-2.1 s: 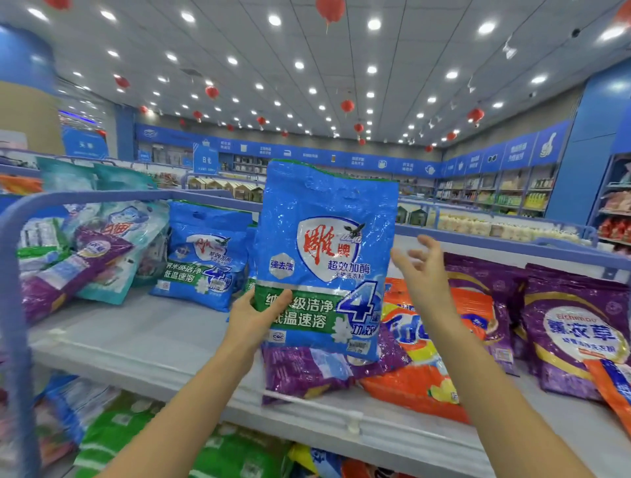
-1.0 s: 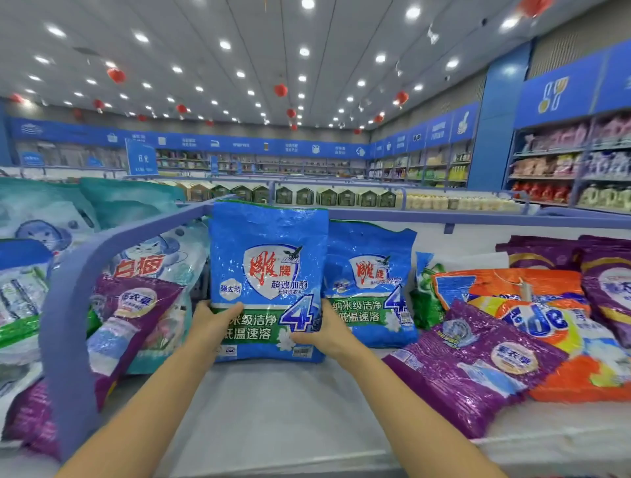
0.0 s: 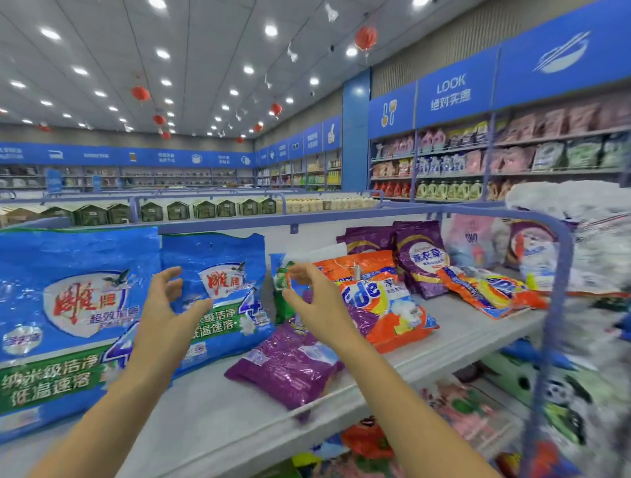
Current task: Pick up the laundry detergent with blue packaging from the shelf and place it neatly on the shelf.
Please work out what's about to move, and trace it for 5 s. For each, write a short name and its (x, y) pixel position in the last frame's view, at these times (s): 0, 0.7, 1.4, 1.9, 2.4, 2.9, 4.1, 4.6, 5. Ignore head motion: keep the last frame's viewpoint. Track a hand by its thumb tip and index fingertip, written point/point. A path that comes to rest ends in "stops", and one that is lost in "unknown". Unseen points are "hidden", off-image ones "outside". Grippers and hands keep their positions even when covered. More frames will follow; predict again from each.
small orange Tide detergent bag: (490, 291) (490, 291) (502, 287) (501, 253) (481, 247) (469, 278) (487, 271) (492, 256) (463, 252)
left hand: (215, 297)/(192, 266) (469, 287)/(453, 270) (474, 293)/(461, 282) (474, 281)/(460, 266) (472, 254)/(463, 257) (439, 266)/(439, 277) (471, 292)/(454, 280) (477, 276)/(461, 265) (443, 280)/(429, 270)
right hand: (290, 288)/(293, 270) (509, 281)/(504, 270) (480, 282)/(474, 279) (498, 235)/(495, 242) (481, 240)/(479, 242) (481, 253)/(473, 257) (444, 233)/(455, 234) (451, 209)/(458, 212) (467, 164)/(462, 160)

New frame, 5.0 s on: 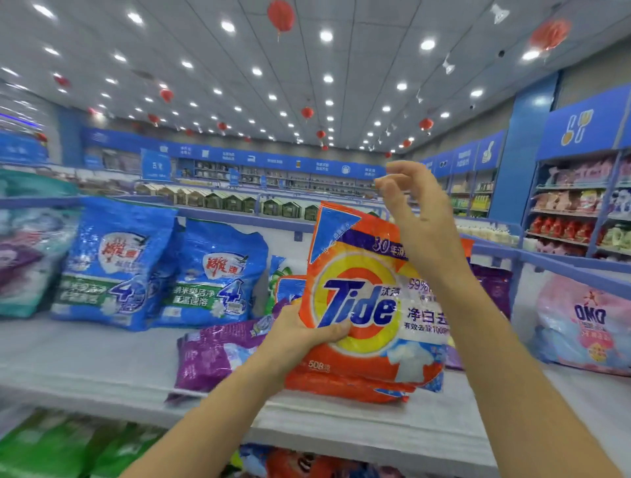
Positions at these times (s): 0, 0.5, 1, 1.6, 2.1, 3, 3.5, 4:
small orange Tide detergent bag: (377, 301) outside outside outside outside outside outside outside
left hand: (340, 327)/(335, 309) outside unknown
right hand: (378, 183)/(379, 176) outside/(27, 242) outside outside outside outside outside outside

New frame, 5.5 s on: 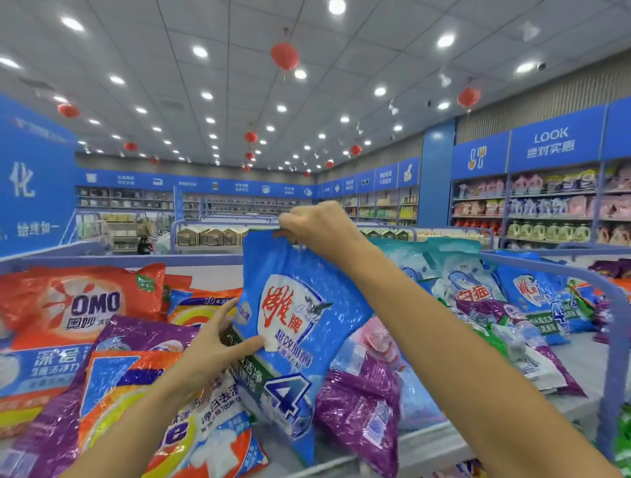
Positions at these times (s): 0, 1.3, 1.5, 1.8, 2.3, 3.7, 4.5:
blue Diao detergent bag: (291, 335) (292, 322) (274, 319) (257, 319) (325, 321) outside (524, 315)
left hand: (274, 337)/(249, 292) (266, 418)/(266, 364) (242, 418)/(245, 366) (218, 425)/(227, 370) (324, 437)/(311, 370) outside (559, 323)/(562, 326)
right hand: (288, 239)/(301, 235) (348, 251)/(341, 269) (339, 248)/(323, 265) (309, 286)/(302, 285) (406, 369)/(418, 344) outside (603, 327)/(575, 320)

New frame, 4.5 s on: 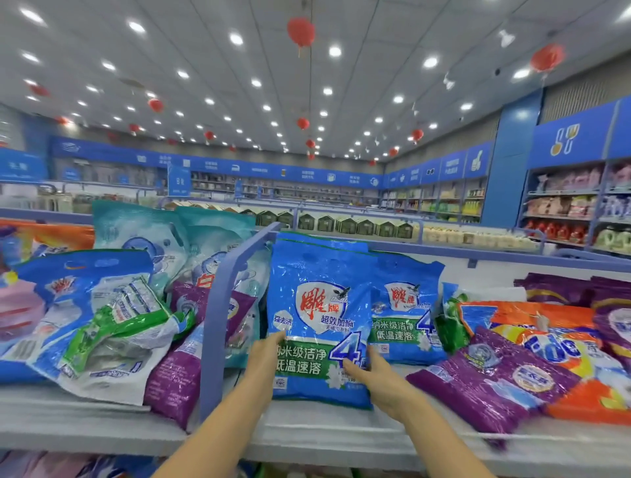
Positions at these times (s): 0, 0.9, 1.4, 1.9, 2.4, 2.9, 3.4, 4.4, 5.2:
blue Diao detergent bag: (57, 306) (57, 306) (57, 306) (57, 306) (57, 306) (45, 308) (9, 218) (13, 288) (13, 268)
left hand: (286, 334)/(290, 340) (304, 345)/(284, 305) (186, 325)/(194, 316) outside outside/(6, 303) outside outside/(6, 290) outside/(23, 314) outside/(14, 299)
right hand: (337, 353)/(351, 340) (357, 333)/(373, 307) (225, 268)/(226, 240) (95, 312)/(113, 294) (54, 277)/(81, 241) (104, 254)/(99, 250) (91, 168)/(77, 174) (134, 240)/(118, 243) (119, 220)/(108, 211)

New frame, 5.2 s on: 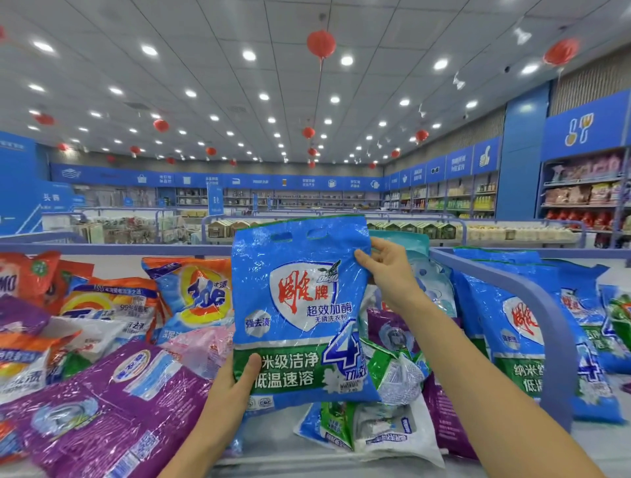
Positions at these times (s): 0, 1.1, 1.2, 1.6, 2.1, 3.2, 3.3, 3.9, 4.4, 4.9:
blue Diao detergent bag: (302, 313) (295, 311) (300, 314) (300, 314) (285, 299) (620, 213) outside outside (625, 329) (599, 321)
left hand: (258, 348)/(266, 345) (250, 344)/(261, 343) (252, 342)/(264, 343) (251, 343)/(265, 340) (233, 336)/(253, 342) (569, 261)/(583, 286) outside (629, 337)/(588, 337) (618, 343)/(578, 332) (580, 334)/(562, 333)
right hand: (355, 252)/(347, 243) (299, 227)/(320, 191) (267, 231)/(279, 194) (255, 233)/(275, 238) (343, 303)/(357, 284) outside outside outside outside outside

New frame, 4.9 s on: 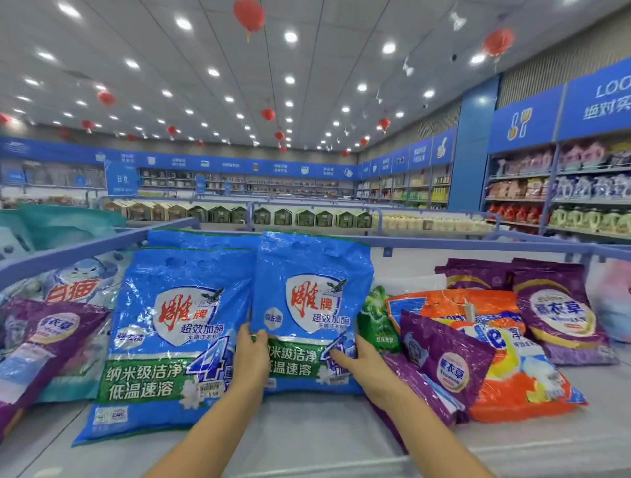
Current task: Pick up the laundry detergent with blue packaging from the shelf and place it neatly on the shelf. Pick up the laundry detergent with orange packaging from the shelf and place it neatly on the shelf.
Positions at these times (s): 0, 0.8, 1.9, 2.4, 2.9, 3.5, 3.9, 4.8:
blue Diao detergent bag: (310, 313) (304, 320) (307, 324) (301, 327) (301, 327) (301, 327) (301, 327) hidden
large orange Tide detergent bag: (498, 350) (498, 350) (498, 350) (498, 350) (477, 354) (518, 340) (504, 264) (292, 327)
purple detergent bag: (434, 375) (434, 375) (434, 375) (434, 375) (391, 377) (401, 383) (408, 393) (408, 393)
left hand: (260, 329)/(260, 326) (251, 330)/(250, 332) (271, 324)/(248, 315) (443, 358)/(441, 334) (455, 408)/(445, 378) (479, 392)/(473, 367) (438, 279)/(414, 275) (237, 323)/(234, 320)
right hand: (332, 356)/(329, 342) (339, 319)/(338, 322) (390, 302)/(385, 284) (544, 345)/(550, 345) (511, 344)/(514, 359) (562, 317)/(574, 338) (583, 244)/(598, 255) (367, 240)/(356, 250)

